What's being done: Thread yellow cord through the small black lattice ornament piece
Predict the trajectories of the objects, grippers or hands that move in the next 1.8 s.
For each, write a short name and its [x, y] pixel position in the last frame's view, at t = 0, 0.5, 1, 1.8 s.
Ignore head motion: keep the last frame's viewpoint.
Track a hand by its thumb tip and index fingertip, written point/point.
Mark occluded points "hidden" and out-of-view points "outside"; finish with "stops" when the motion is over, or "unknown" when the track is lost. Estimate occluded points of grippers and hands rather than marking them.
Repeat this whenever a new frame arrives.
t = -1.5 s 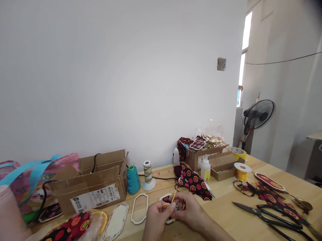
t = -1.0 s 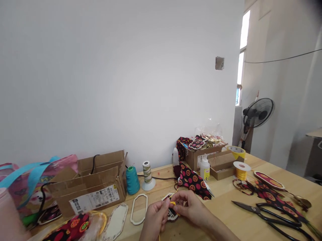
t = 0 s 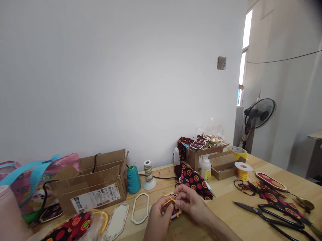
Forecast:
left hand: [175, 202]/[177, 200] [175, 202]/[177, 205] [176, 202]/[178, 211] [177, 203]/[178, 205]
right hand: [176, 202]/[176, 195] [175, 203]/[173, 201] [174, 197]/[176, 202] [175, 194]/[177, 200]

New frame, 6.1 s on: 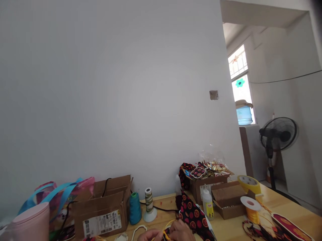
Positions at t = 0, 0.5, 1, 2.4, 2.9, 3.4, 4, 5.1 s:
yellow knotted cord: [166, 235] [170, 237] [174, 240] outside stops

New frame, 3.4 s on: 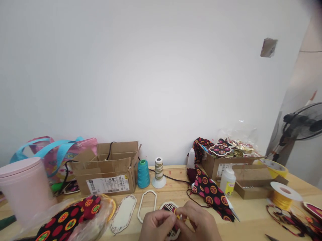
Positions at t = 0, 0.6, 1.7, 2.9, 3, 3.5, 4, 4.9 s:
left hand: [177, 213]/[181, 222] [178, 214]/[180, 221] [179, 216]/[174, 202] [176, 216]/[174, 208] [175, 216]/[174, 209] [181, 229]/[185, 223] [179, 221]/[179, 221] [177, 218]/[178, 218]
right hand: [177, 218]/[174, 215] [180, 218]/[175, 223] [180, 217]/[178, 221] [181, 219]/[178, 220] [181, 219]/[177, 220] [182, 219]/[178, 224] [184, 216]/[183, 225] [187, 203]/[187, 214]

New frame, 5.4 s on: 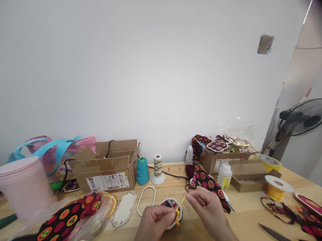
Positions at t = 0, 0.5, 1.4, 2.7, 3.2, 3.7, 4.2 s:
yellow knotted cord: [177, 212] [181, 219] [177, 216] [178, 215] [176, 213] [174, 209] [173, 211]
left hand: [176, 212]/[177, 215] [183, 220]/[184, 227] [178, 213]/[181, 215] [179, 214]/[180, 221] [177, 209]/[181, 219] [175, 207]/[178, 213] [174, 209]/[172, 197]
right hand: [187, 194]/[188, 205] [186, 198]/[185, 208] [180, 209]/[176, 202] [178, 211]/[173, 212] stops

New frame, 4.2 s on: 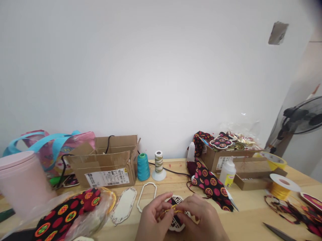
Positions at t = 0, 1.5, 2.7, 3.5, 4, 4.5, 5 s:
yellow knotted cord: [175, 209] [180, 213] [178, 213] [182, 216] stops
left hand: [175, 207]/[173, 195] [182, 214]/[181, 212] [180, 207]/[182, 216] [184, 215]/[187, 214] [181, 213]/[184, 223] [183, 215]/[184, 216] [183, 215]/[187, 219]
right hand: [178, 211]/[174, 211] [185, 207]/[191, 206] [183, 208]/[181, 217] [182, 203]/[180, 213] [184, 206]/[183, 217] [181, 203]/[180, 213] [181, 207]/[180, 216]

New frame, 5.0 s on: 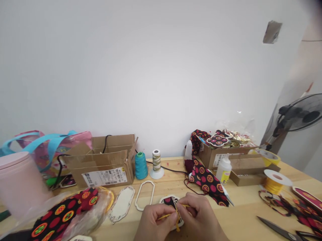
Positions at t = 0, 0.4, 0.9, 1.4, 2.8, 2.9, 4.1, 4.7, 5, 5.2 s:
left hand: [180, 212]/[183, 215] [182, 212]/[186, 206] [177, 207]/[179, 208] [174, 209]/[176, 213] [172, 208]/[170, 189] [172, 207]/[170, 189] [178, 213]/[177, 208] [178, 213]/[177, 212] [182, 218]/[183, 223] [178, 214]/[180, 214]
right hand: [178, 204]/[177, 213] [181, 201]/[179, 211] [182, 195]/[182, 210] [171, 210]/[170, 208] [174, 206]/[176, 207] [174, 206]/[176, 209] [182, 197]/[183, 204] [179, 214]/[177, 218] [184, 211]/[185, 220] [184, 204]/[187, 211]

